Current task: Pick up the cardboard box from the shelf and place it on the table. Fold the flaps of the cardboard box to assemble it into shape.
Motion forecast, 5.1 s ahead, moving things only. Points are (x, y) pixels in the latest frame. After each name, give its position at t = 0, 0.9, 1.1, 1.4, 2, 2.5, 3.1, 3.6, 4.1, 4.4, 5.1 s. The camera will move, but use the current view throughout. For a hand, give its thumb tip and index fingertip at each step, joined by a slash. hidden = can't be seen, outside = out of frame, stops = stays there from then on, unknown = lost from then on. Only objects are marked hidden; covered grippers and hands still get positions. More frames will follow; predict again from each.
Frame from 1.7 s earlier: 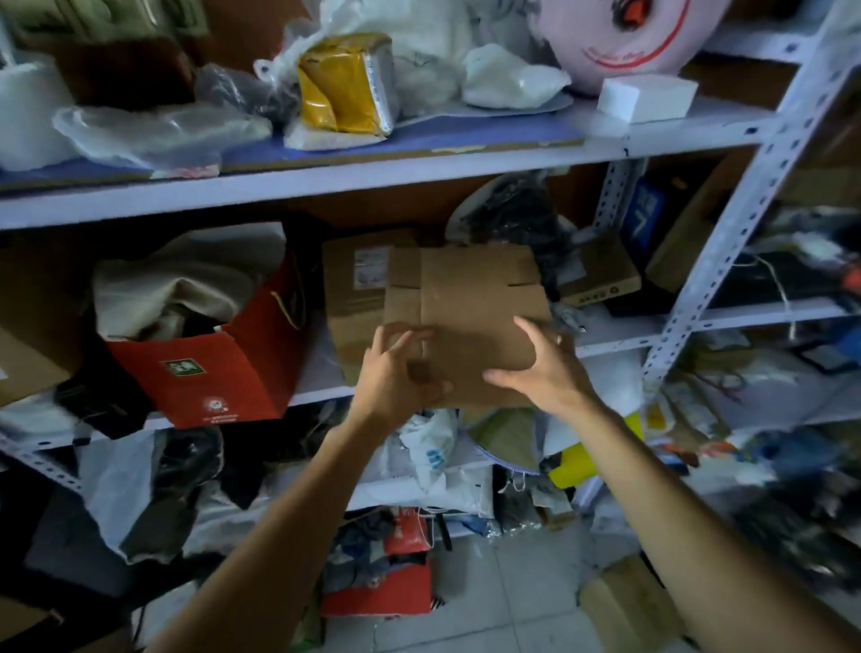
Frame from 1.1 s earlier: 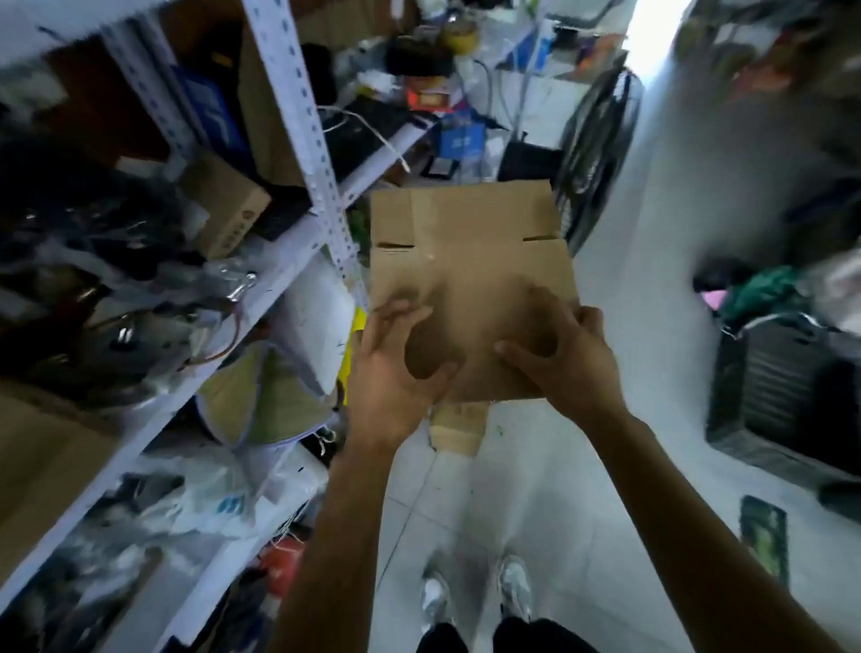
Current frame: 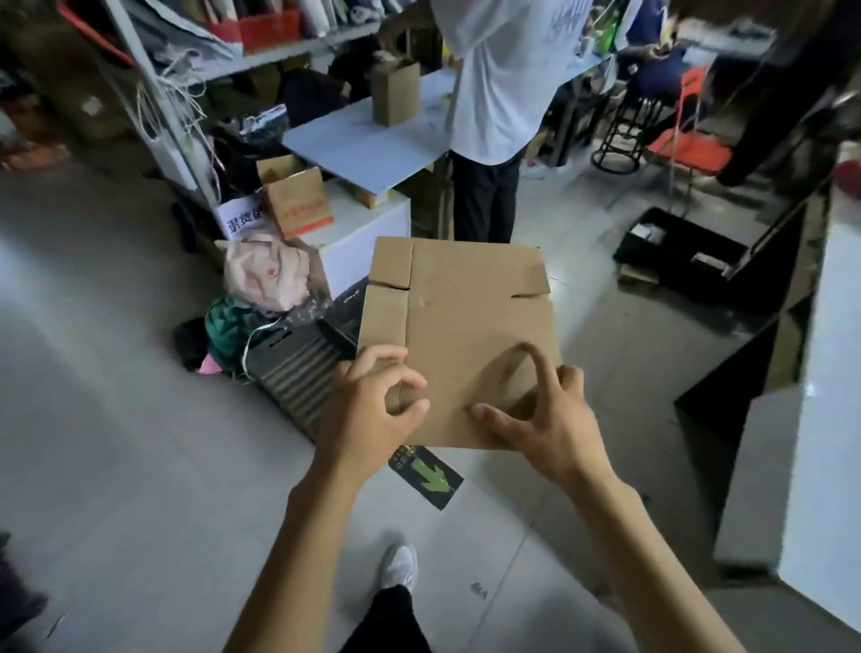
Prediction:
small brown cardboard box: (457, 342) (770, 231) (784, 226) (812, 199) outside outside outside outside outside outside outside
left hand: (422, 405)/(422, 393) (721, 249)/(742, 208) (739, 238)/(758, 198) (770, 207)/(792, 173) outside outside outside outside outside outside outside
right hand: (477, 403)/(518, 342) (759, 259)/(823, 251) (772, 247)/(832, 245) (798, 216)/(857, 218) outside outside outside outside outside outside outside

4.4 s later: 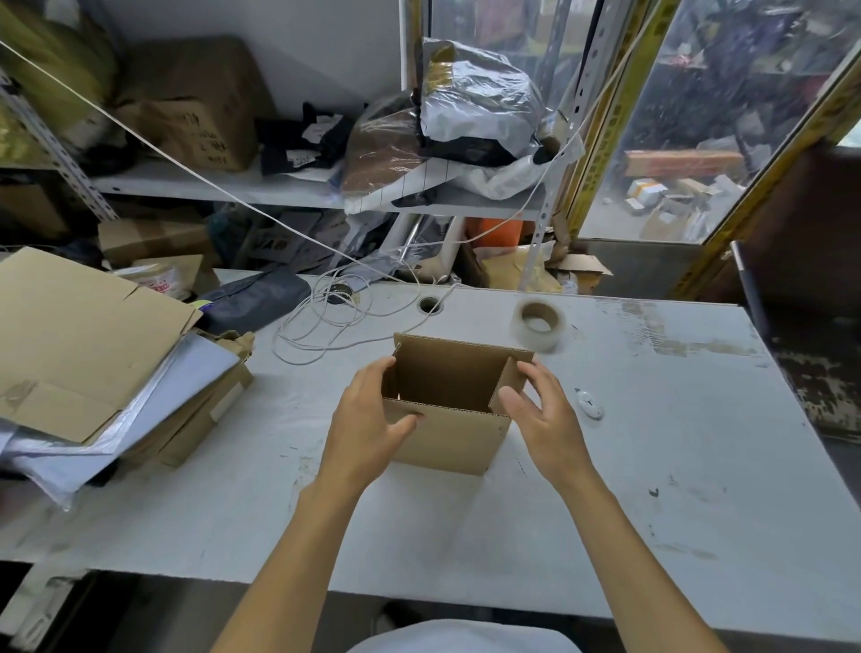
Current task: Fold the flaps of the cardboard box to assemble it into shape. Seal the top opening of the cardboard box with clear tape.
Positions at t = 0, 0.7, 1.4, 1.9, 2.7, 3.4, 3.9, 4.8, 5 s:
small brown cardboard box: (451, 407) (456, 413) (460, 413) (475, 399) (515, 347) (497, 349) (476, 366) stops
roll of clear tape: (540, 323) (540, 323) (540, 323) (540, 323) (537, 324) (499, 293) (477, 311) (484, 332) (488, 325)
left hand: (418, 412)/(395, 356) (424, 413)/(421, 403) (426, 408)/(426, 376) (455, 400)/(451, 372) (480, 363)/(477, 348) (480, 365)/(485, 339) (454, 323)/(445, 309) (430, 313)/(431, 321) (435, 316)/(434, 326)
right hand: (499, 390)/(509, 361) (497, 410)/(496, 392) (500, 402)/(501, 361) (514, 392)/(510, 359) (548, 328)/(543, 314) (503, 320)/(506, 305) (482, 334)/(482, 319) (481, 331)/(503, 287) (491, 318)/(506, 292)

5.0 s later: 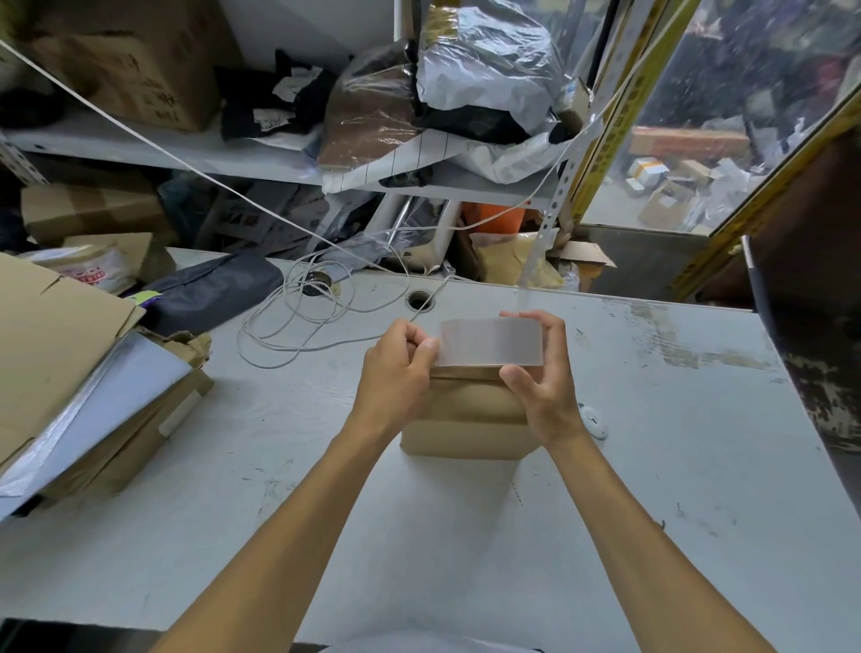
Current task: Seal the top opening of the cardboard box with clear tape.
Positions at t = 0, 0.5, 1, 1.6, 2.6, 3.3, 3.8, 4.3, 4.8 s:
roll of clear tape: (491, 345) (495, 343) (494, 348) (470, 335) (525, 338) (527, 345) (533, 360) (523, 348) (513, 342)
left hand: (428, 336)/(427, 349) (434, 346)/(429, 358) (437, 354)/(430, 367) (417, 353)/(407, 360) (416, 359)/(407, 369) (423, 364)/(408, 373) (426, 373)/(412, 384) (423, 378)/(406, 388) (414, 384)/(406, 395)
right hand: (502, 355)/(518, 313) (503, 346)/(530, 312) (466, 367)/(531, 309) (435, 365)/(505, 304) (480, 362)/(571, 302) (481, 371)/(573, 312) (485, 383)/(581, 333) (482, 376)/(568, 319) (475, 373)/(552, 310)

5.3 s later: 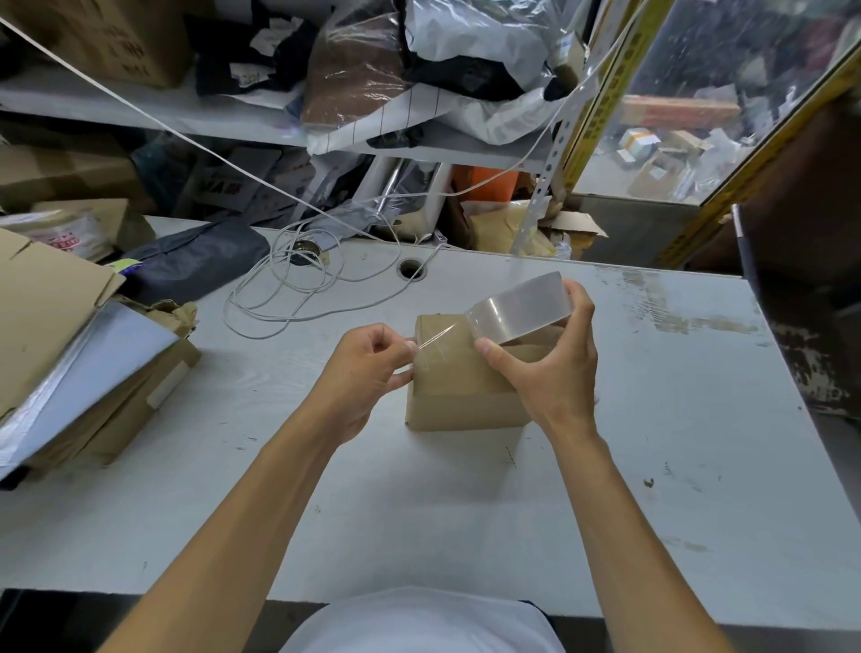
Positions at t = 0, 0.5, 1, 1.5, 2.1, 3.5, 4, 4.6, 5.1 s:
small brown cardboard box: (478, 374) (478, 374) (478, 374) (478, 374) (478, 374) (484, 374) (498, 372) (495, 381) (501, 377)
roll of clear tape: (519, 311) (503, 311) (502, 311) (494, 309) (485, 311) (498, 313) stops
left hand: (412, 348)/(404, 358) (403, 349)/(396, 357) (405, 359)/(398, 366) (404, 367)/(411, 370) (400, 368)/(398, 369) (454, 394)/(436, 345) (480, 414)/(421, 344) (477, 417)/(456, 330) (474, 417)/(451, 325)
right hand: (478, 338)/(564, 278) (460, 346)/(546, 279) (463, 344)/(547, 278) (455, 344)/(536, 275) (461, 331)/(528, 275) (464, 334)/(541, 286) (468, 339)/(542, 292) (512, 329)/(536, 272) (526, 320)/(522, 288)

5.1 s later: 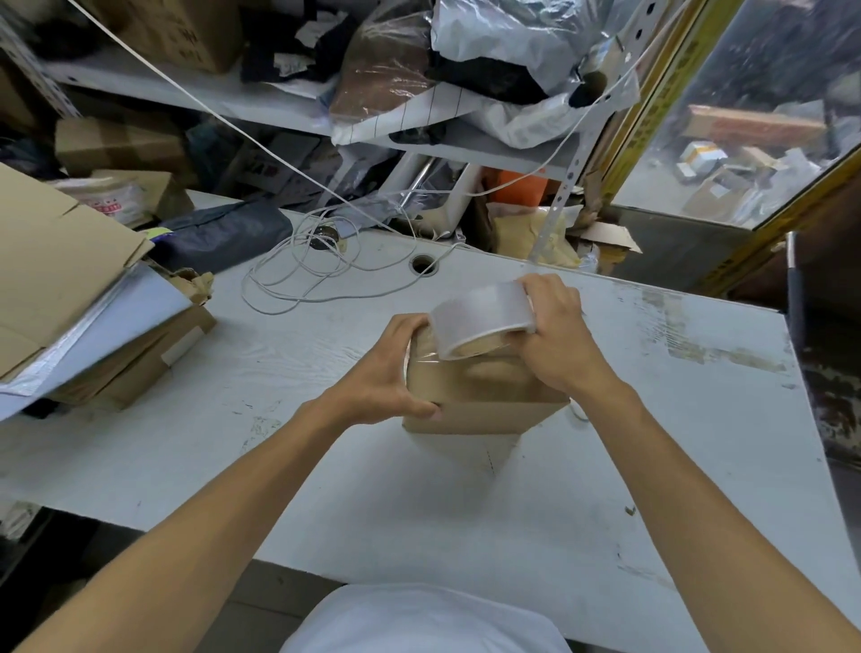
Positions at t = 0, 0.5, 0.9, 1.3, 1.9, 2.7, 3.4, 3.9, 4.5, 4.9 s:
roll of clear tape: (483, 320) (581, 284) (586, 299) (570, 318) (570, 313) (583, 321) (585, 323) (615, 338) (594, 348) (595, 350)
left hand: (441, 414)/(435, 322) (431, 409)/(419, 316) (436, 406)/(420, 314) (453, 413)/(403, 301) (443, 415)/(412, 298) (430, 409)/(418, 295) (430, 410)/(438, 305) stops
right hand: (508, 326)/(508, 293) (585, 279)/(602, 237) (576, 311)/(572, 292) (569, 318)/(560, 305) (581, 304)/(562, 303) (596, 316)/(575, 307) (600, 311)/(586, 303) (623, 336)/(627, 318) (605, 347)/(606, 338) (595, 352)/(609, 329)

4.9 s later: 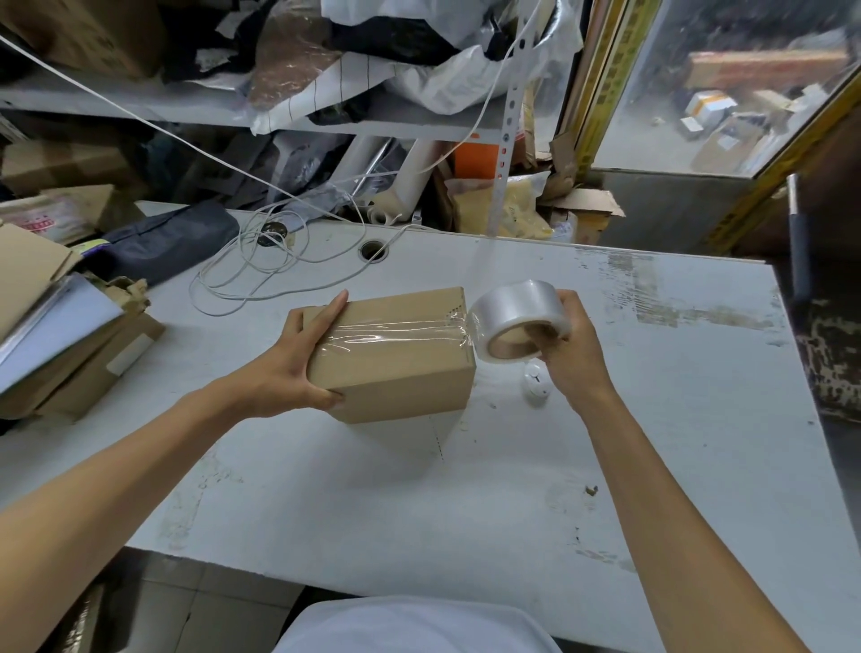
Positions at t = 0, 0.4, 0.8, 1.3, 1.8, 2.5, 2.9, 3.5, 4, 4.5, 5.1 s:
small brown cardboard box: (394, 354) (394, 355) (389, 354) (396, 353) (380, 350) (363, 351) (332, 346) stops
roll of clear tape: (518, 320) (516, 330) (510, 325) (503, 335) (493, 337) (483, 344) (453, 351) (449, 371) stops
small white oval cutter: (535, 382) (535, 382) (535, 382) (535, 382) (535, 382) hidden hidden (538, 371) (448, 341) (466, 386) (505, 372)
left hand: (341, 399)/(346, 289) (342, 399)/(347, 291) (337, 398)/(349, 295) (343, 385)/(341, 300) (399, 391)/(377, 303) (457, 379)/(460, 281) (413, 384)/(413, 287) (414, 387)/(415, 289) (413, 388)/(414, 287) stops
right hand: (518, 323)/(533, 296) (504, 323)/(518, 279) (497, 316)/(518, 272) (496, 325)/(512, 290) (485, 327)/(508, 296) (469, 331)/(493, 303) (452, 350)/(461, 328) (532, 369)/(548, 361) (451, 336)/(453, 337) (462, 381)/(465, 384) (491, 368)/(525, 356)

